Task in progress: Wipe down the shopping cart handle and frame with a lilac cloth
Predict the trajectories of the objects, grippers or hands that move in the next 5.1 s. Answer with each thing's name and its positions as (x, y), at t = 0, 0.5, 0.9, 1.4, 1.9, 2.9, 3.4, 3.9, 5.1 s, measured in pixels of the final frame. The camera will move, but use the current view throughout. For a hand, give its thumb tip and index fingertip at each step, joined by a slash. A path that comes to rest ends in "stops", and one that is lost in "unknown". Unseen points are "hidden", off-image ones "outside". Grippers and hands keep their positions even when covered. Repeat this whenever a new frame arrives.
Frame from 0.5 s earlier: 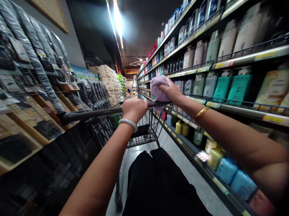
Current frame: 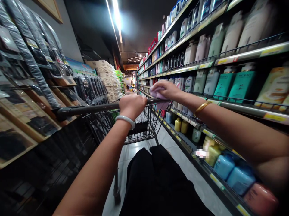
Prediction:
lilac cloth: (159, 96) (164, 98) (162, 94) (154, 93) (150, 93) (140, 99) (151, 98) (159, 95) (149, 104)
left hand: (143, 96)/(138, 102) (144, 96)/(140, 103) (145, 96)/(140, 103) (122, 97)/(116, 106) (125, 97)/(120, 105) (126, 97)/(122, 107) (153, 103)/(149, 82) (160, 100)/(157, 92) (152, 105)/(148, 97)
right hand: (158, 91)/(151, 89) (165, 106)/(158, 95) (158, 99)/(157, 92) (152, 95)/(154, 95) (151, 93)/(150, 92) (140, 101)/(139, 95) unknown

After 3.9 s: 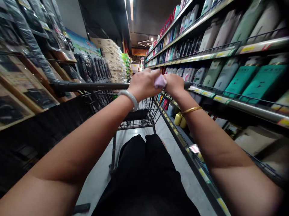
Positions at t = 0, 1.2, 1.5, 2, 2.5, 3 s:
lilac cloth: (159, 81) (146, 89) (147, 91) (142, 96) (133, 84) (145, 89)
left hand: (160, 86)/(158, 77) (149, 91)/(146, 81) (147, 91)/(146, 82) (143, 98)/(147, 90) (134, 89)/(132, 76) (145, 90)/(145, 81)
right hand: (158, 78)/(160, 82) (160, 75)/(161, 82) (161, 75)/(162, 82) (162, 75)/(162, 83) (164, 77)/(163, 83) (150, 79)/(152, 87)

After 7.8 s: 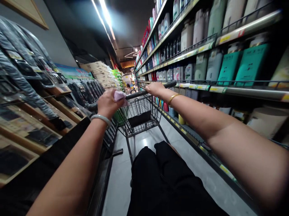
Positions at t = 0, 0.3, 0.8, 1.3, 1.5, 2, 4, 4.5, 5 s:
lilac cloth: (120, 97) (133, 93) (141, 100) (140, 101) (146, 96) (144, 106) hidden (118, 121) (121, 122)
dark wire shopping cart: (138, 112) (141, 112) (147, 113) (149, 113) (149, 115) (151, 117) (151, 116) (147, 118) (146, 120)
left hand: (124, 99)/(118, 95) (136, 98)/(130, 91) (139, 102)/(137, 96) (142, 107)/(139, 96) (146, 100)/(143, 93) (144, 111)/(148, 100) unknown
right hand: (146, 87)/(150, 90) (138, 89)/(140, 91) (147, 88)/(149, 92) (154, 87)/(156, 93) (154, 86)/(154, 90) (151, 90)/(151, 96) (157, 92)/(157, 100) (160, 93)/(159, 100) (162, 93)/(160, 100)

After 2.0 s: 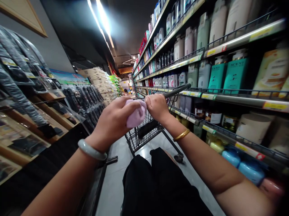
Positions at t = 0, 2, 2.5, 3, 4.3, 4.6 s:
lilac cloth: (136, 114) hidden (110, 130) (114, 130) (139, 131) (144, 127)
dark wire shopping cart: (145, 125) (145, 124) (141, 126) (140, 127) (142, 124) (142, 123)
right hand: (145, 98)/(145, 104) (149, 100)/(150, 107) (152, 101)/(152, 108) stops

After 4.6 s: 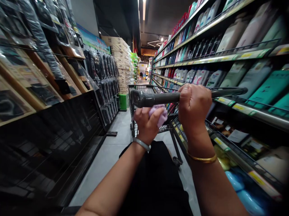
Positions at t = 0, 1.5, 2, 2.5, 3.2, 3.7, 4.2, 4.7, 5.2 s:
lilac cloth: (158, 115) (136, 112) (126, 99) (129, 106) (140, 111) (140, 112) (140, 112) (137, 116) (143, 114)
dark wire shopping cart: (160, 110) (163, 110) (161, 111) (160, 108) (165, 109) (161, 112) (151, 113) (151, 112) (153, 112)
left hand: (160, 115)/(164, 110) (151, 117)/(140, 106) (130, 107)/(119, 91) (139, 109)/(124, 99) (145, 115)/(137, 105) (145, 118)/(138, 107) (147, 117)/(141, 107) (140, 121)/(136, 113) (148, 118)/(144, 107)
right hand: (187, 86)/(177, 95) (183, 87)/(176, 96) (182, 87)/(176, 96) (187, 87)/(180, 97) (194, 84)/(177, 90) (165, 92)/(170, 107) (165, 91)/(172, 107) (165, 90)/(172, 107) (167, 90)/(173, 107)

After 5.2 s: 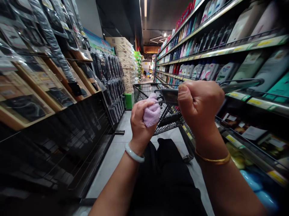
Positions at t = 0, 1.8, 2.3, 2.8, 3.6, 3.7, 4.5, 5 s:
lilac cloth: (152, 112) (149, 121) (147, 123) (149, 123) (170, 107) (175, 107) (167, 94) (163, 98)
dark wire shopping cart: (163, 109) (163, 109) (163, 108) (163, 109) (165, 103) (164, 101) (163, 106) (151, 106)
left hand: (157, 116)/(153, 105) (152, 120)/(149, 117) (152, 122)/(148, 118) (152, 121)/(149, 117) (176, 109)/(172, 103) (180, 110)/(178, 104) (170, 90)/(171, 91) (165, 94)/(166, 92)
right hand: (178, 87)/(183, 103) (184, 89)/(194, 105) (185, 88)/(192, 104) (187, 87)/(194, 104) (209, 86)/(199, 94) (219, 86)/(209, 94) (178, 90)/(185, 94) (177, 91)/(183, 94)

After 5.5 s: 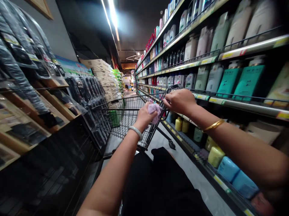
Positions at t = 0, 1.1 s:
lilac cloth: (154, 112) (155, 105)
left hand: (156, 112)/(155, 108) (163, 107)/(158, 101)
right hand: (165, 99)/(169, 101) (154, 115)/(151, 100)

